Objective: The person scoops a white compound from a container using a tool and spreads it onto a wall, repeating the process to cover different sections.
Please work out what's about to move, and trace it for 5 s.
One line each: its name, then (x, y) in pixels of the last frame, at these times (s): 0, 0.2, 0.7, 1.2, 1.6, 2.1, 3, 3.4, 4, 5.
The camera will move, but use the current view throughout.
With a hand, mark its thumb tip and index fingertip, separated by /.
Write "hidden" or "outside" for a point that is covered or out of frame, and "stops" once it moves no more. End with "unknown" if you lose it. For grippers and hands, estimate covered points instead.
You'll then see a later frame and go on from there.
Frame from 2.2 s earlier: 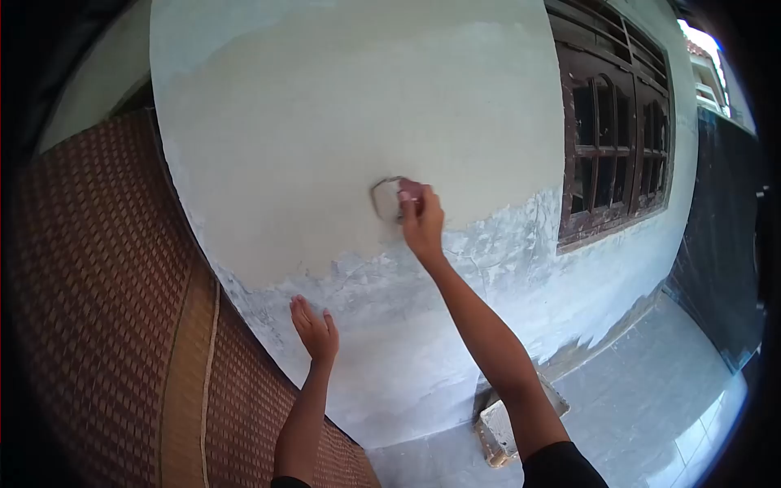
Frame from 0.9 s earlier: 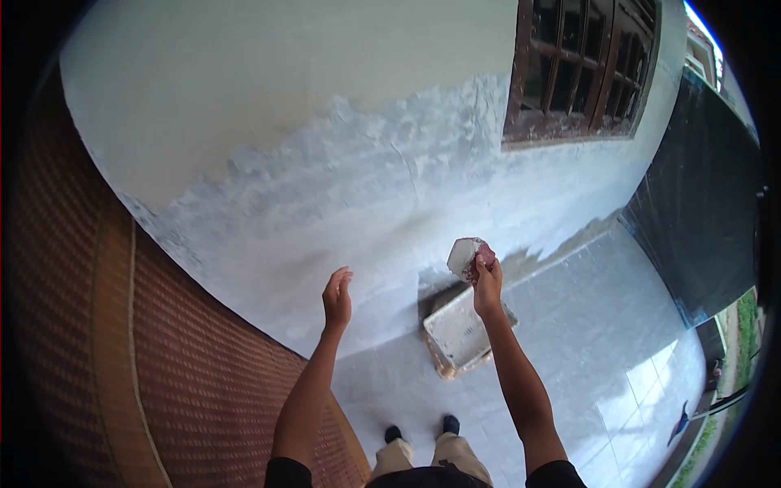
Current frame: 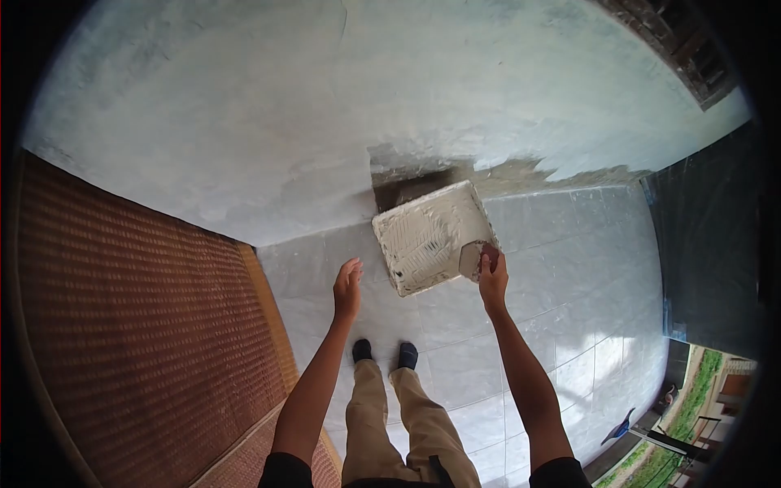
red plastic putty scraper: (477, 260) (471, 249) (451, 238) (444, 242) (409, 268) (402, 276) (413, 267) (421, 244) outside hidden
left hand: (354, 268)/(357, 259) (365, 276)/(367, 268) (388, 281)/(385, 274) (392, 282)/(391, 275) (390, 282)/(392, 276) (388, 283)/(392, 276) (381, 282)/(383, 274) (353, 241)/(357, 230) (115, 38)/(148, 8) unknown
right hand: (486, 254)/(491, 250) (477, 245)/(483, 240) (456, 238)/(456, 234) (445, 244)/(446, 239) (412, 273)/(411, 267) (408, 272)/(410, 268) (420, 261)/(416, 261) (432, 238)/(422, 232) outside unknown

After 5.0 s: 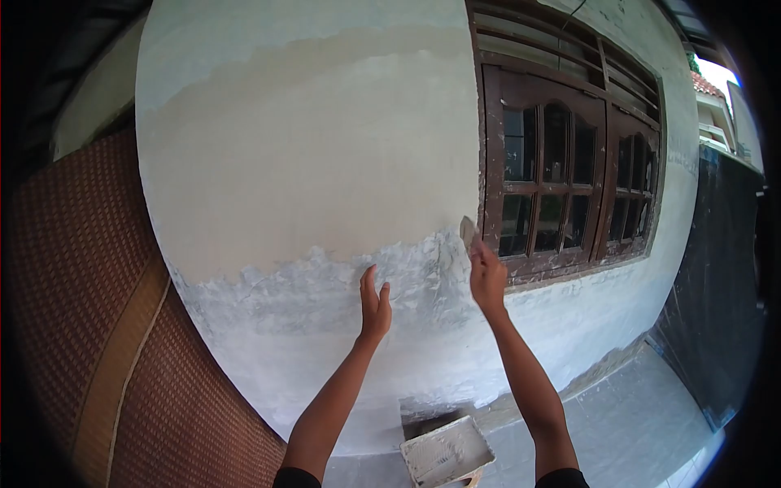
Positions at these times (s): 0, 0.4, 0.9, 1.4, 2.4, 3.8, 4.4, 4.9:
red plastic putty scraper: (471, 237) (454, 244) (447, 250) (449, 253) (455, 284) (473, 235) (483, 231) (497, 221)
left hand: (386, 285)/(375, 265) (406, 286)/(388, 265) (407, 282)/(389, 263) (410, 281)/(389, 265) (415, 280)/(400, 259) (408, 282)/(398, 263) stops
right hand: (475, 256)/(476, 240) (457, 264)/(457, 246) (453, 263)/(451, 247) (454, 268)/(451, 253) (460, 297)/(457, 284) (483, 231)/(483, 225) (489, 226)/(487, 221) (504, 215)/(501, 213)

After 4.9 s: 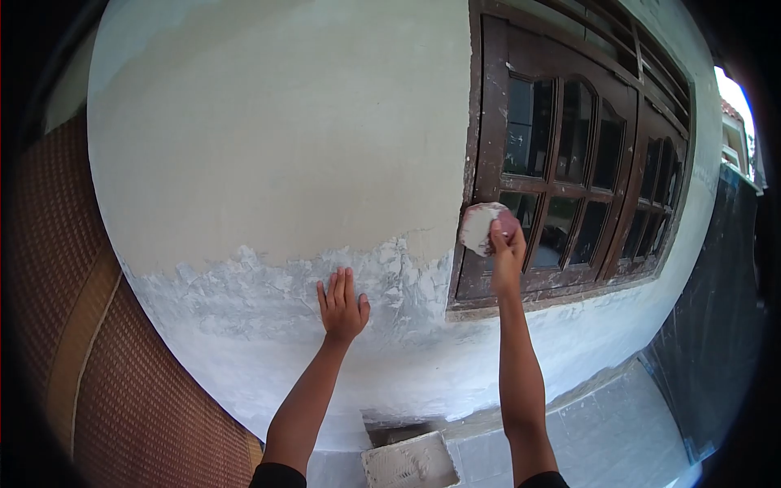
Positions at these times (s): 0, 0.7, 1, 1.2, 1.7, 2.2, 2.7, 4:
red plastic putty scraper: (487, 228) (421, 241) (439, 226) (459, 222) (488, 241) (450, 259) (443, 262) (456, 253)
right hand: (497, 221)/(493, 216) (424, 240)/(437, 230) (455, 216)/(461, 216) (463, 216)/(470, 212) (497, 235)/(496, 230) (460, 258)/(460, 253) (451, 260)/(454, 252) (460, 255)/(465, 256)

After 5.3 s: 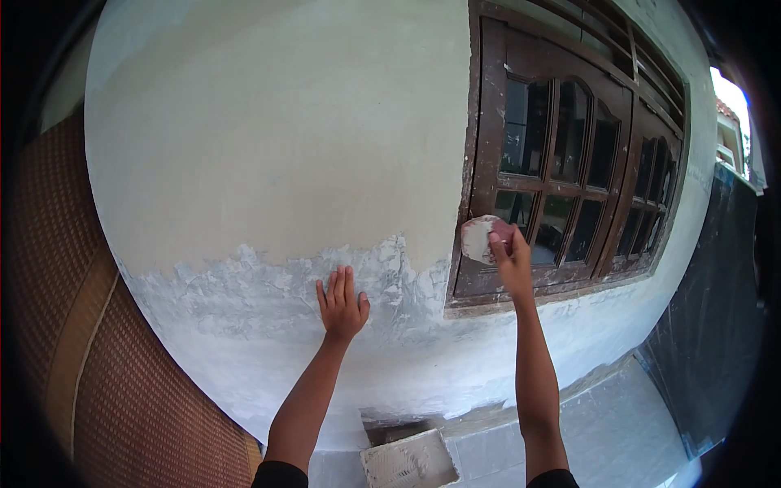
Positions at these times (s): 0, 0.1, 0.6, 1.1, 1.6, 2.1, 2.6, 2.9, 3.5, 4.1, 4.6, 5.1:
red plastic putty scraper: (486, 238) (467, 246) (441, 238) (480, 217) (486, 213) (472, 198) (453, 189) (482, 208) (482, 230) (452, 242) (497, 214) (467, 209)
right hand: (494, 233)/(493, 229) (477, 243)/(475, 238) (451, 238)/(455, 230) (488, 213)/(486, 207) (495, 207)/(491, 199) (484, 192)/(481, 183) (475, 180)/(472, 171) (494, 202)/(491, 194) (490, 223)/(487, 219) (466, 238)/(466, 231) (499, 208)/(497, 203) (479, 204)/(477, 196)

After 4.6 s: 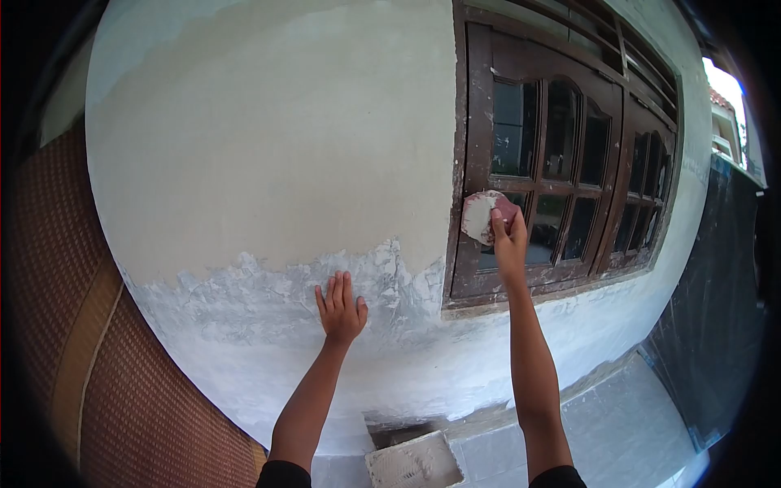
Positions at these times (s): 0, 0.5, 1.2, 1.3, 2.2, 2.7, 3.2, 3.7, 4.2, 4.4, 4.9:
red plastic putty scraper: (488, 216) (458, 212) (469, 319) (460, 340) (430, 472) (408, 481) (398, 485) outside outside outside outside
left hand: (359, 298)/(345, 275) (359, 298)/(346, 275) (356, 328)/(346, 301) (348, 347)/(341, 322) (356, 479)/(356, 474) outside outside stops
right hand: (489, 210)/(487, 205) (469, 207)/(467, 199) (478, 314)/(477, 308) (470, 335)/(467, 329) (433, 469)/(438, 468) (410, 479)/(412, 477) (401, 481)/(400, 480) outside outside outside outside

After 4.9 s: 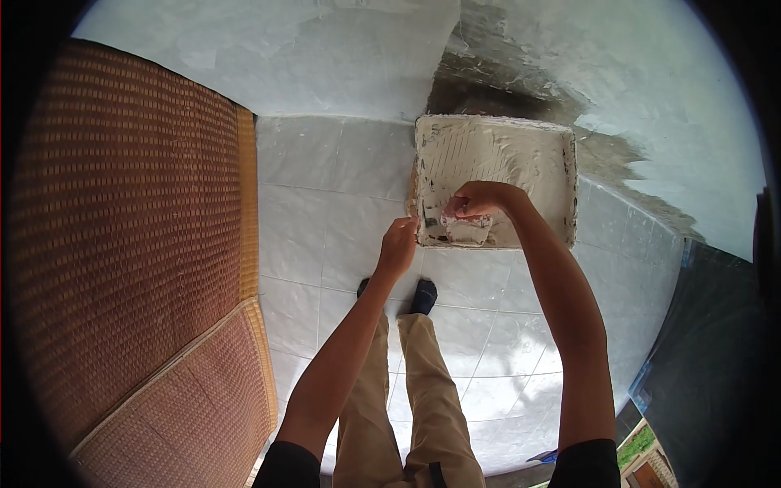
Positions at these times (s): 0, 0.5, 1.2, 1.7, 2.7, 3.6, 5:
red plastic putty scraper: (465, 221) (529, 206) hidden hidden hidden hidden hidden
left hand: (413, 220)/(416, 224) (401, 193)/(410, 175) unknown
right hand: (458, 216)/(455, 216) (542, 191)/(522, 180) unknown

